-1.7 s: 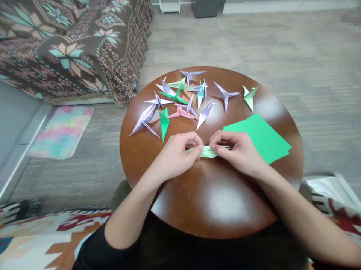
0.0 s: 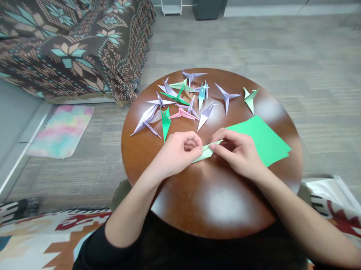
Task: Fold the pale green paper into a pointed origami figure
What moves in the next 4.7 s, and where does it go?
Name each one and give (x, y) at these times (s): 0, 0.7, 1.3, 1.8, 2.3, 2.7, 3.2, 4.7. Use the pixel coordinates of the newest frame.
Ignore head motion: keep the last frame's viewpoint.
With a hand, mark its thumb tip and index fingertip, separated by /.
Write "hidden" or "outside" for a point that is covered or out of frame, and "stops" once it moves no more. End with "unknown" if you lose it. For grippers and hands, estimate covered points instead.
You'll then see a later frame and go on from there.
pale green folded origami paper: (206, 151) (216, 136) (238, 157) (250, 172) (243, 168) (242, 167) (241, 167) (244, 169)
left hand: (203, 152)/(202, 152) (190, 134)/(177, 108) (234, 163)/(233, 151) (251, 178)/(242, 164) (248, 181)/(246, 173) (249, 183)/(251, 175) (246, 178)/(247, 178) (251, 178)/(242, 176)
right hand: (207, 146)/(212, 149) (235, 130)/(243, 132) (259, 165)/(259, 162) (267, 179)/(264, 180) (255, 184)/(252, 177) (250, 183)/(253, 179) (249, 181)/(250, 180) (253, 179)/(253, 180)

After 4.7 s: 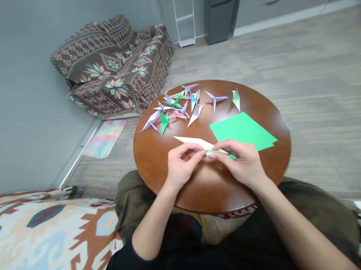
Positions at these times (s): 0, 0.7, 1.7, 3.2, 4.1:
pale green folded origami paper: (204, 146) (201, 146) (201, 145) (196, 141) (198, 143)
left hand: (207, 152)/(204, 152) (207, 152)/(203, 154) (208, 151)/(204, 153) (202, 148)/(206, 144) (205, 149)/(204, 145)
right hand: (211, 153)/(212, 154) (208, 154)/(217, 158) (207, 154)/(217, 157) (209, 150)/(212, 146) (212, 150)/(210, 151)

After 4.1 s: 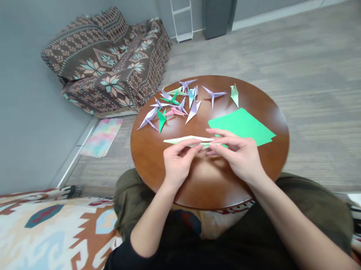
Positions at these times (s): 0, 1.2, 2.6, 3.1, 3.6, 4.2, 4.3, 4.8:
pale green folded origami paper: (195, 140) (195, 141) (198, 138) (196, 143) (200, 145) (198, 147) (197, 147) (193, 144)
left hand: (203, 145)/(201, 142) (201, 144)/(200, 141) (210, 150)/(203, 146) (201, 147)/(200, 156) (204, 152)/(198, 156) (201, 153)/(202, 156) (208, 154)/(204, 153) (202, 145)/(196, 153)
right hand: (209, 146)/(208, 147) (211, 145)/(210, 146) (207, 148)/(208, 144) (203, 153)/(204, 158) (208, 158)/(208, 160) (208, 159)/(209, 163) (207, 160)/(208, 163) (212, 157)/(212, 159)

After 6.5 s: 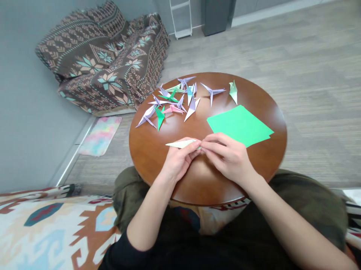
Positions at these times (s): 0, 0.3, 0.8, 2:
pale green folded origami paper: (188, 143) (193, 146) (193, 147) (200, 159)
left hand: (201, 142)/(198, 143) (202, 141)/(200, 143) (205, 143)/(200, 144) (208, 154)/(211, 165)
right hand: (206, 149)/(198, 148) (206, 147)/(206, 147) (205, 144)/(210, 147) (202, 151)/(209, 154)

